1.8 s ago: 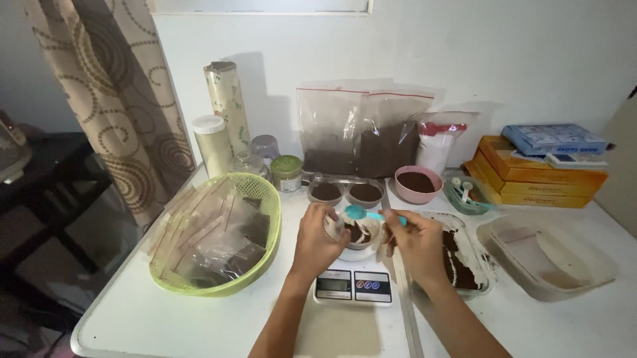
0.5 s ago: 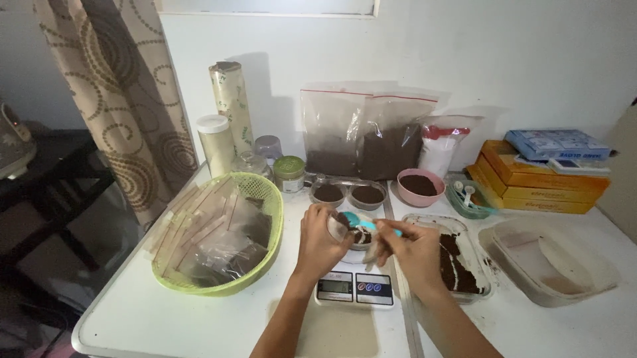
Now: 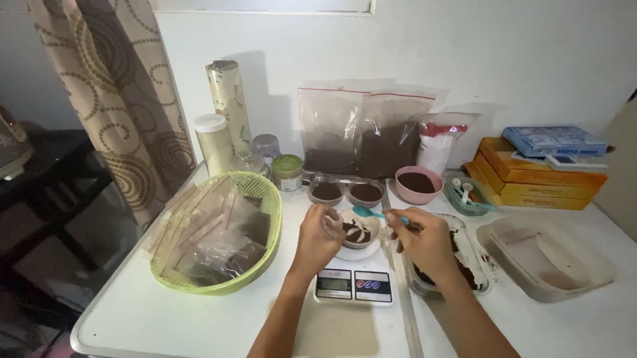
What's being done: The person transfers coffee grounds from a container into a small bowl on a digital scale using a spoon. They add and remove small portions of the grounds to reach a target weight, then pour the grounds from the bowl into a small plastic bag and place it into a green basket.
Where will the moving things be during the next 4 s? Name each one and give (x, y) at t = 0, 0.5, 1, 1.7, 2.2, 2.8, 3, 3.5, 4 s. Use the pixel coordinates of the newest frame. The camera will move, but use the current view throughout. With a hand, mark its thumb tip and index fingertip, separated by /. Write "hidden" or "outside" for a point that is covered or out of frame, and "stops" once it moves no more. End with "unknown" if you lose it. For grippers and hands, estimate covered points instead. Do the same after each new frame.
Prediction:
teal plastic spoon: (378, 215) (371, 233) (373, 213) (372, 209) (371, 219) (364, 233) (361, 231) (369, 222) (358, 219)
small clear plastic bowl: (359, 230) (360, 231) (359, 226) (358, 217) (356, 214) (352, 212) (353, 216) (347, 224) (347, 224)
left hand: (341, 235)/(336, 217) (343, 234)/(345, 216) (345, 229)/(343, 218) (338, 219)/(340, 216) (336, 217)/(338, 216) (335, 214)/(334, 209) (337, 218)/(334, 208) (336, 222)/(332, 213) (341, 226)/(334, 216)
right hand: (388, 214)/(387, 214) (385, 238)/(377, 233) (384, 223)/(379, 216) (379, 222)/(376, 221) (378, 226)/(373, 225) (363, 235)/(357, 237) (367, 231)/(360, 235) (381, 223)/(375, 225) (372, 219)/(366, 222)

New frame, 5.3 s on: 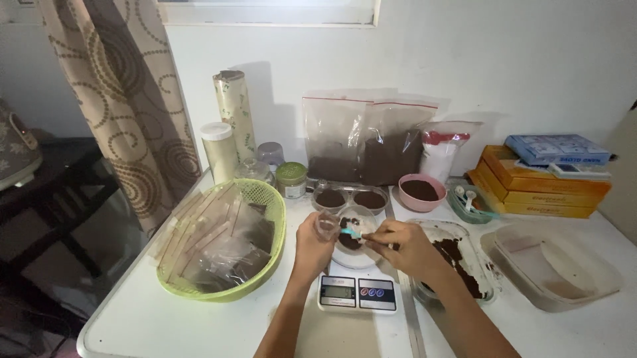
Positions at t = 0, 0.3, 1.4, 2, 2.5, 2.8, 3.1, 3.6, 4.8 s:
teal plastic spoon: (358, 235) (361, 231) (367, 221) (361, 237) (361, 235) (365, 227) (366, 223) (351, 234) (360, 232)
small clear plastic bowl: (355, 230) (357, 226) (354, 213) (350, 211) (351, 223) (350, 230) (350, 230) (350, 230) (357, 224)
right hand: (368, 243)/(361, 238) (375, 242)/(370, 238) (374, 233)/(370, 231) (361, 241)/(356, 236) (367, 236)/(361, 236) (373, 231)/(368, 238) (376, 226)/(368, 230) (353, 240)/(350, 233) (368, 240)/(364, 237)

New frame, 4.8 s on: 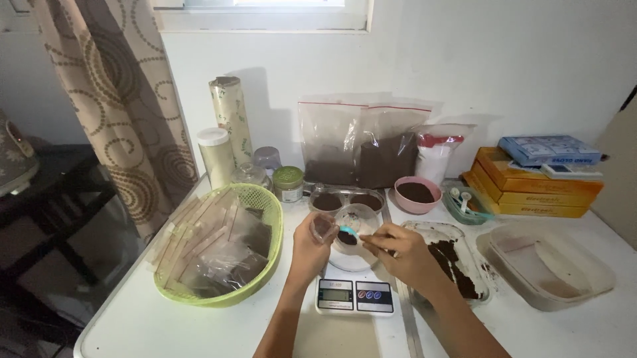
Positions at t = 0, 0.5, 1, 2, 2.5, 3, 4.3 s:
teal plastic spoon: (357, 235) (363, 222) (368, 219) (363, 240) (358, 235) (365, 228) (363, 233)
small clear plastic bowl: (354, 227) (354, 221) (353, 219) (351, 216) (350, 229) (350, 240) (350, 240)
right hand: (365, 243)/(361, 240) (374, 239)/(368, 234) (375, 241)/(372, 230) (361, 241)/(356, 237) (364, 238)/(358, 235) (371, 233)/(367, 230) (368, 239)/(365, 234)

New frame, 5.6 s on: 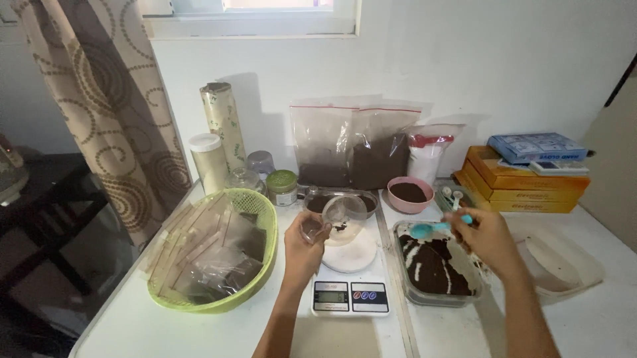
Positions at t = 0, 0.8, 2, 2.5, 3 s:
teal plastic spoon: (439, 227) (462, 285) stops
small clear plastic bowl: (344, 219) (350, 224) (353, 208) (353, 203) (364, 220)
small clear plastic bag of coffee grounds: (311, 235) (317, 234) (322, 237) (325, 236) (326, 243)
left hand: (330, 225)/(322, 222) (335, 229)/(329, 228) (338, 217)/(331, 217) (341, 215)/(334, 215) (351, 232)/(346, 227)
right hand: (449, 220)/(452, 230) (470, 278)/(486, 285) (434, 197)/(445, 189) (385, 190)/(372, 180) (388, 218)/(380, 176)

